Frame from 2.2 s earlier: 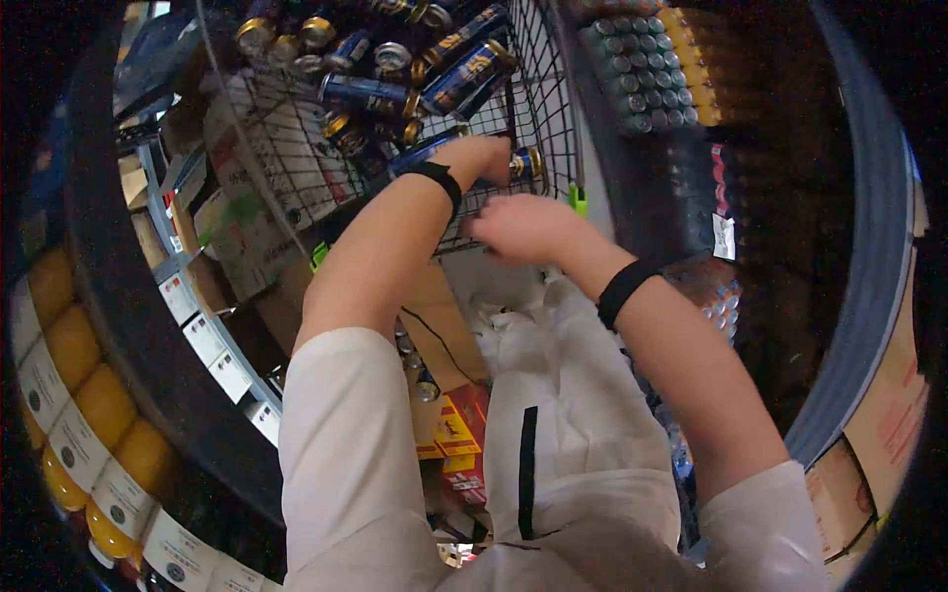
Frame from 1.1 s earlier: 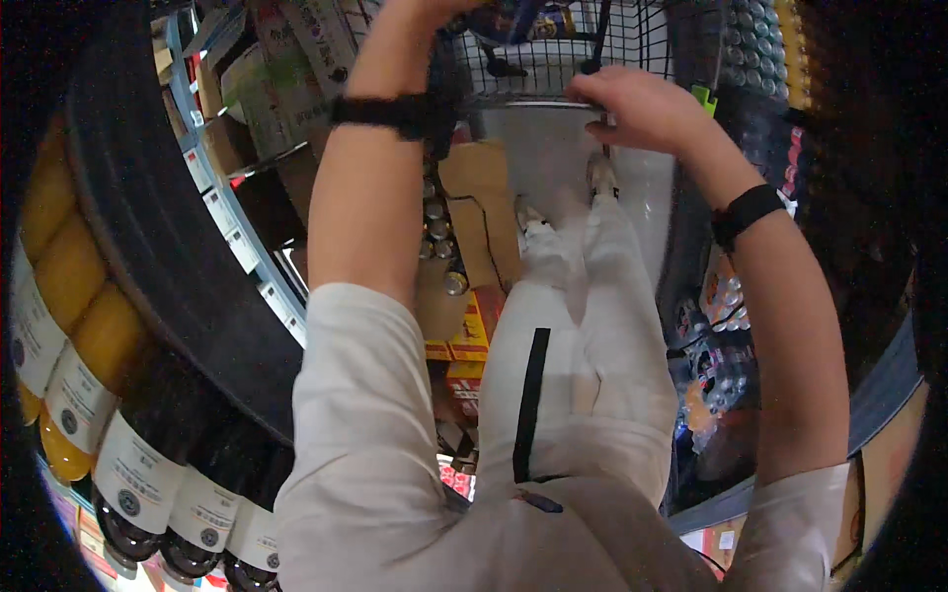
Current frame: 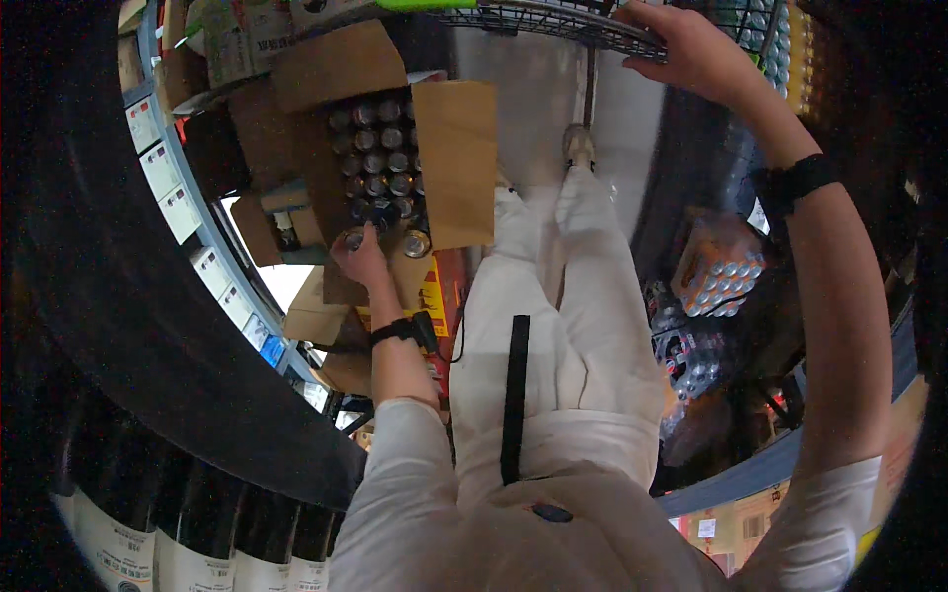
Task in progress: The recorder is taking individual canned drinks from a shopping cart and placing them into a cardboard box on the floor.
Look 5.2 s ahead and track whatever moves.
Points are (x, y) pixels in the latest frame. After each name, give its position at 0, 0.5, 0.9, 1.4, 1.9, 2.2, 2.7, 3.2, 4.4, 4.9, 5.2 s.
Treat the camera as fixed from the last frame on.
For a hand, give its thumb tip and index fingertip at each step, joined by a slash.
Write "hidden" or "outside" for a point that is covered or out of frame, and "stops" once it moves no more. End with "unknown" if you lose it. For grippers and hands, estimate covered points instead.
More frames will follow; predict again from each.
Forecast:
wire shopping cart with green handle corners: (563, 12) (569, 17) (568, 18) outside outside outside hidden outside (596, 46) (613, 64) (615, 94)
dark blue and gold drink can: (367, 226) (388, 224) (392, 221) (373, 226) hidden hidden hidden (356, 209) stops
dark blue and gold drink can: outside outside outside outside outside outside outside outside (444, 169) (315, 186) (317, 188)
left hand: (363, 229)/(337, 240) (390, 226)/(364, 232) (396, 225)/(370, 227) (383, 232)/(359, 237) (401, 94)/(366, 83) (557, 28)/(532, 2) (574, 72)/(555, 63) (593, 123)/(575, 107) (468, 161)/(452, 119) (321, 193)/(312, 177) (330, 191)/(309, 192)
right hand: (633, 63)/(623, 24) (639, 65)/(632, 27) (642, 67)/(633, 29) (624, 66)/(611, 31) (608, 86)/(598, 56) (600, 88)/(581, 52) (599, 120)/(594, 79) (552, 14)/outside (471, 201)/(471, 165) (581, 251)/(571, 197) (622, 261)/(604, 220)

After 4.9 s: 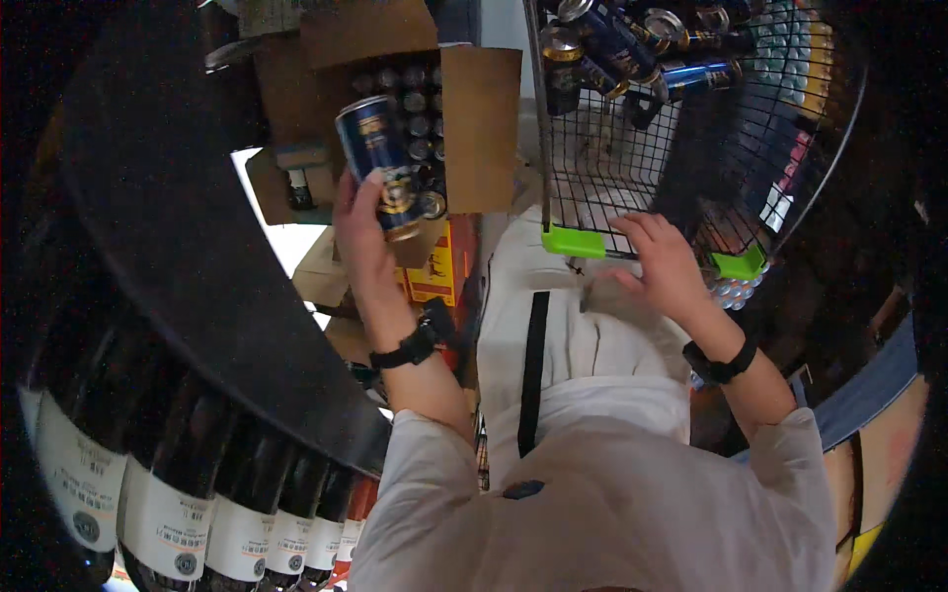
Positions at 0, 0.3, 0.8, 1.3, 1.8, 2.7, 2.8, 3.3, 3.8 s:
wire shopping cart with green handle corners: (674, 111) (668, 136) (658, 145) (649, 141) (641, 122) (644, 114) stops
dark blue and gold drink can: (379, 166) (357, 173) (373, 188) (382, 194) (381, 198) (374, 207) stops
dark blue and gold drink can: (696, 74) (696, 74) (696, 74) (696, 74) (696, 74) (690, 93) (694, 99) (623, 186) (356, 167)
left hand: (381, 175)/(368, 158) (369, 179)/(345, 177) (384, 201)/(370, 195) (387, 203)/(375, 202) (384, 196)/(377, 191) (435, 217)/(427, 200) (458, 214)/(453, 194) (597, 255)/(583, 151) (374, 186)/(333, 178)
right hand: (617, 271)/(617, 222) (648, 286)/(640, 246) (651, 297)/(643, 256) (650, 299)/(638, 253) (637, 296)/(638, 247) (708, 102)/(679, 62) (708, 114)/(688, 70) (630, 231)/(678, 132) (593, 283)/(593, 226)

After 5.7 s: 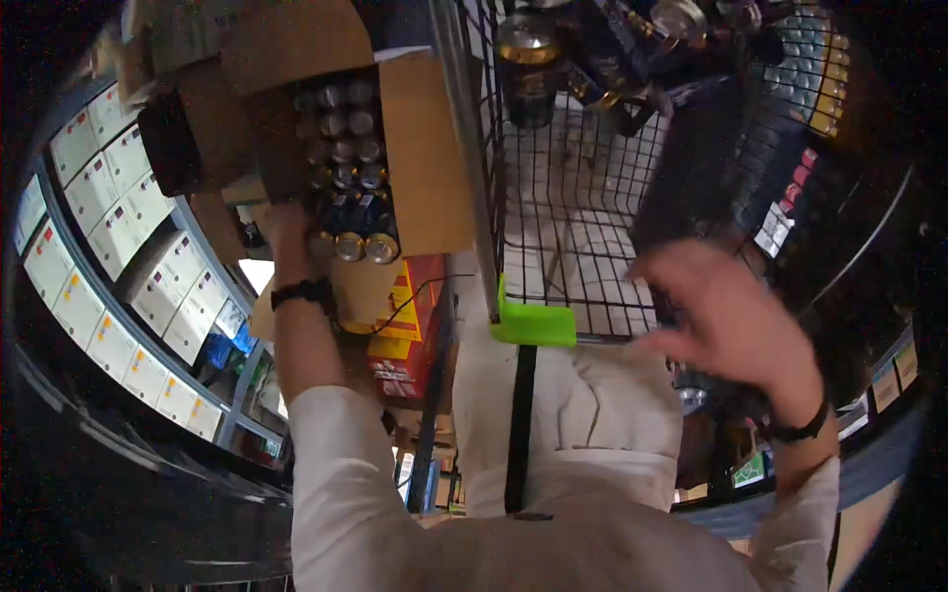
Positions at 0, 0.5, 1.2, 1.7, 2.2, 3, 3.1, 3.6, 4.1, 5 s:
wire shopping cart with green handle corners: (652, 163) (652, 163) (652, 163) (669, 155) (671, 159) (641, 184) stops
dark blue and gold drink can: (296, 219) (296, 242) stops
dark blue and gold drink can: (600, 44) (584, 25) (639, 270) (316, 222) (383, 199) (388, 201) (380, 210) stops
dark blue and gold drink can: (529, 68) (529, 68) (529, 68) hidden hidden hidden hidden (577, 41) (713, 207) (320, 197)
left hand: (296, 197)/(286, 192) (367, 193)/(359, 163) (594, 342)/(579, 211) (347, 241)/(303, 224) (401, 200)/(373, 184) (392, 180)/(380, 175) (374, 180)/(365, 175) (328, 223)/(319, 202) (560, 305)/(477, 189) (338, 211)/(303, 195)
right hand: (648, 329)/(645, 260) (598, 69)/(629, 22) (659, 256)/(667, 178) (607, 374)/(617, 323) (671, 316)/(675, 299) (654, 220)/(674, 175) (602, 127)/(637, 76) (535, 62)/(577, 20) (796, 210)/(782, 152) (573, 359)/(567, 328)

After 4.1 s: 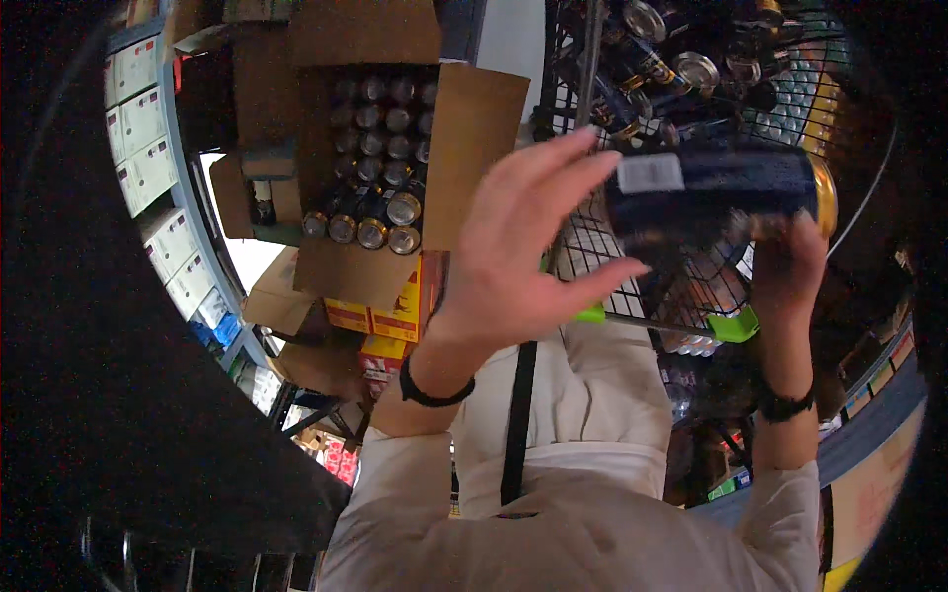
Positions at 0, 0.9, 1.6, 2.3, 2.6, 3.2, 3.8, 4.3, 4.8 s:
wire shopping cart with green handle corners: (696, 163) (696, 163) (696, 163) (696, 163) (696, 163) (696, 163) (696, 163) (677, 172) (672, 170)
dark blue and gold drink can: (718, 197) (358, 175) (372, 185) (373, 191) stops
dark blue and gold drink can: (615, 107) (615, 107) (615, 107) (612, 94) (591, 95) (605, 198) (321, 169) (345, 177) (349, 181)
left hand: (614, 256)/(590, 145) (372, 191)/(336, 173) (385, 180)/(371, 180) (378, 144)/(368, 163) (358, 153)/(345, 159) (579, 286)/(516, 175) (347, 187)/(300, 189) (362, 174)/(328, 163) (366, 178)/(342, 178)
right hand: (777, 200)/(767, 164) (599, 332)/(597, 300) (651, 277)/(659, 243) (604, 116)/(623, 82) (594, 121)/(614, 84) (582, 297)/(614, 208) (572, 338)/(561, 291) (632, 323)/(619, 286) (632, 320)/(620, 286)

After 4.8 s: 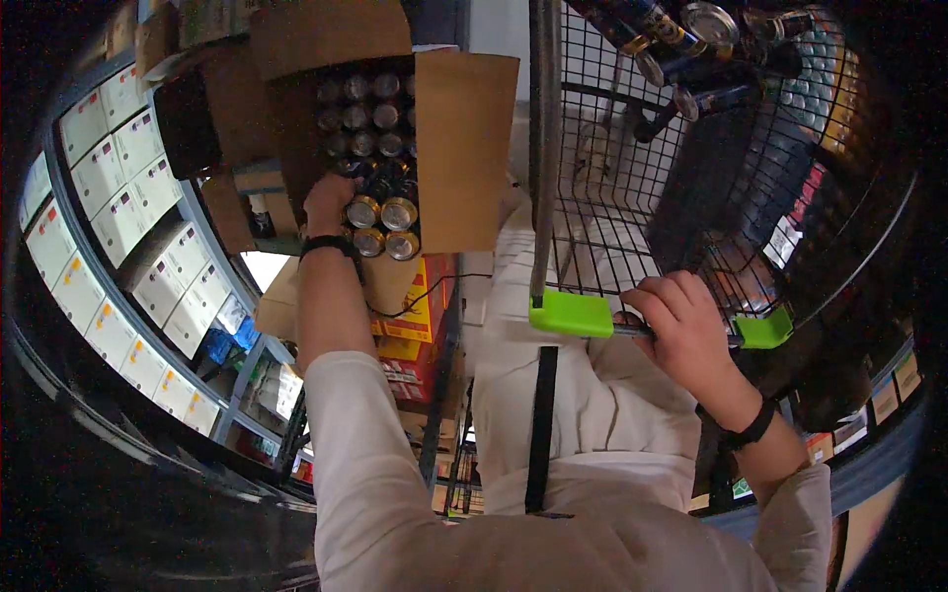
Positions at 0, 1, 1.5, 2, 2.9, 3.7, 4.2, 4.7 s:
wire shopping cart with green handle corners: (689, 163) (710, 132) (710, 132) (710, 132) (710, 132) (681, 147) (679, 156) (675, 155)
dark blue and gold drink can: (344, 185) (337, 195) (333, 201) stops
dark blue and gold drink can: (713, 98) (707, 93) (718, 118) (685, 189) (291, 175) (306, 187) stops
left hand: (360, 180)/(337, 182) (375, 154)/(358, 139) (467, 231)/(454, 196) (570, 298)/(525, 174) (309, 187)/(267, 177) (311, 181)/(296, 171) (315, 183)/(303, 176) (315, 181)/(307, 176)
right hand: (648, 330)/(632, 295) (728, 113)/(704, 76) (716, 123)/(696, 103) (673, 232)/(716, 100) (620, 347)/(616, 286) (632, 342)/(622, 301) (632, 343)/(623, 301) (701, 270)/(704, 220)

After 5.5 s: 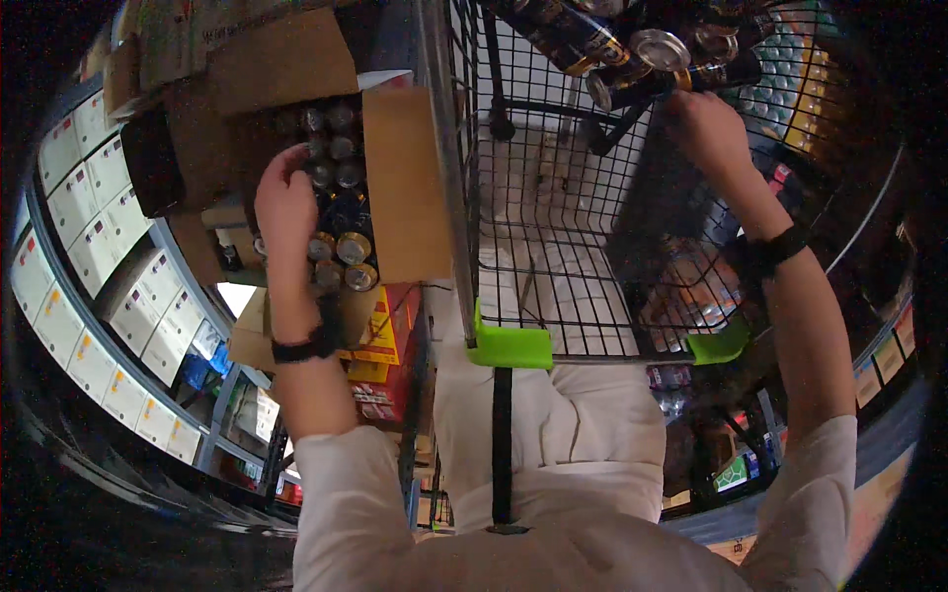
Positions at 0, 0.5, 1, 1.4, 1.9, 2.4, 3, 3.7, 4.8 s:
wire shopping cart with green handle corners: (622, 178) (622, 178) (622, 178) (622, 178) (654, 112) (663, 130) (656, 128) (659, 136) (648, 123)
dark blue and gold drink can: (634, 86) (671, 46) (701, 103) (646, 376) (294, 259) (341, 192) (355, 179) (369, 197) (361, 223)
left hand: (298, 171)/(300, 151) (376, 221)/(377, 191) (463, 251)/(439, 204) (577, 421)/(616, 332) (307, 310)/(265, 282) (358, 192)/(332, 196) (361, 187)/(354, 188) (358, 184)/(359, 189) (339, 188)/(329, 164)
right hand: (684, 128)/(679, 104) (656, 64)/(647, 19) (712, 179)/(724, 97) (676, 430)/(733, 300) (622, 357)/(626, 301) (635, 345)/(631, 297) (633, 340)/(631, 291) (637, 330)/(631, 293) (628, 329)/(626, 289)

